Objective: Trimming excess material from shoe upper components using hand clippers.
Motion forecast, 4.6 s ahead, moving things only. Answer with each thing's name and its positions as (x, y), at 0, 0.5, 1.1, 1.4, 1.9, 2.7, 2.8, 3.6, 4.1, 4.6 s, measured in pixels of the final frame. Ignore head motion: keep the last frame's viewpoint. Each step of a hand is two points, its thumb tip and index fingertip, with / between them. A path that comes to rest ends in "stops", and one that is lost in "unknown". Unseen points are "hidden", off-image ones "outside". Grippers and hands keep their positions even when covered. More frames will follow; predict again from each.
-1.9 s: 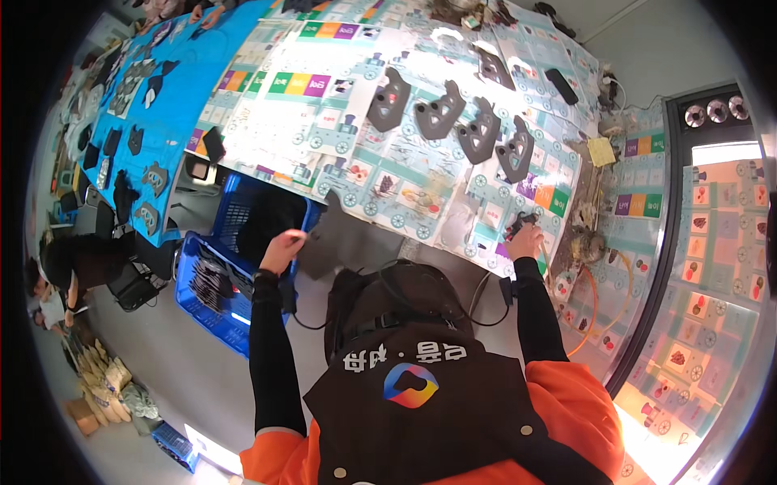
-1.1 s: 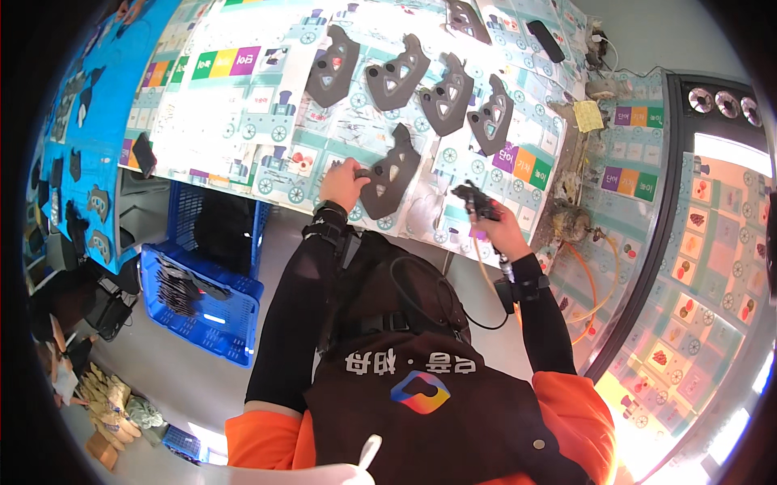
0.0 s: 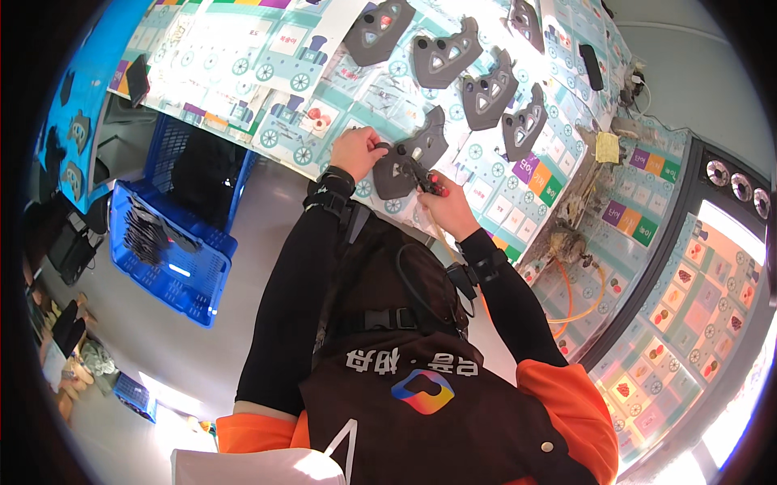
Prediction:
black and red hand tool with hose: (424, 178) (423, 177) (424, 180) (425, 182) (420, 192) (423, 194) (425, 194) (446, 177) (457, 168) (463, 158)
right hand: (421, 198)/(423, 178) (421, 195)/(423, 176) (419, 197)/(419, 178) (420, 197)/(420, 179) (419, 206)/(418, 201) (422, 209)/(421, 192) (423, 209)/(422, 192) (442, 196)/(441, 185) (453, 187)/(452, 182) (458, 178)/(457, 170)

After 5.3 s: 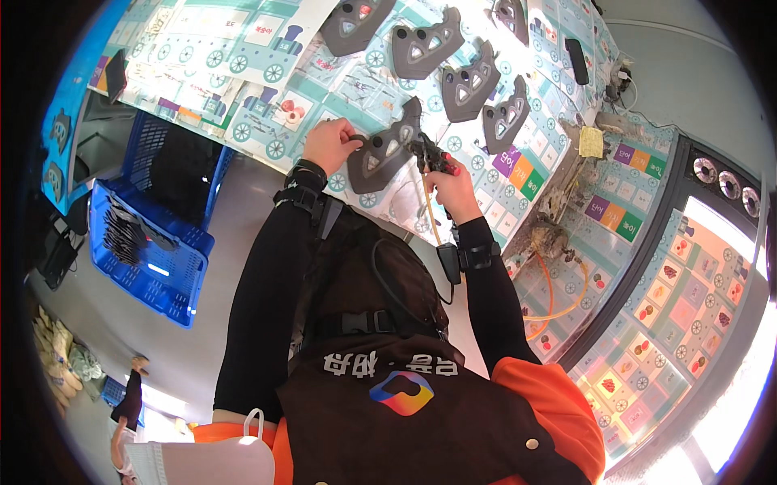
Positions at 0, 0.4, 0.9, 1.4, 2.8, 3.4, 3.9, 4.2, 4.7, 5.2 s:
gray shoe upper panel with cutouts: (386, 152) (385, 151) (385, 152) (384, 148) (124, 167) (115, 98) (157, 19) (175, 8) (144, 27) (144, 27)
black and red hand tool with hose: (432, 156) (425, 154) (411, 166) (404, 164) (465, 200) (465, 200) (465, 200) (465, 200) hidden hidden
left hand: (358, 144)/(348, 138) (359, 143)/(348, 138) (358, 144)/(348, 139) (358, 142)/(348, 135) (126, 187)/(124, 188) (118, 114)/(116, 114) (145, 27)/(145, 27) (159, 13)/(155, 15) (129, 174)/(133, 171) (241, 339)/(243, 338)
right hand: (429, 176)/(427, 169) (421, 174)/(419, 166) (415, 186)/(413, 176) (404, 185)/(402, 175) (225, 15)/(219, 6) (294, 73)/(303, 62) (266, 75)/(288, 70) (270, 84)/(284, 77) (286, 81)/(288, 78) (269, 55)/(267, 54)

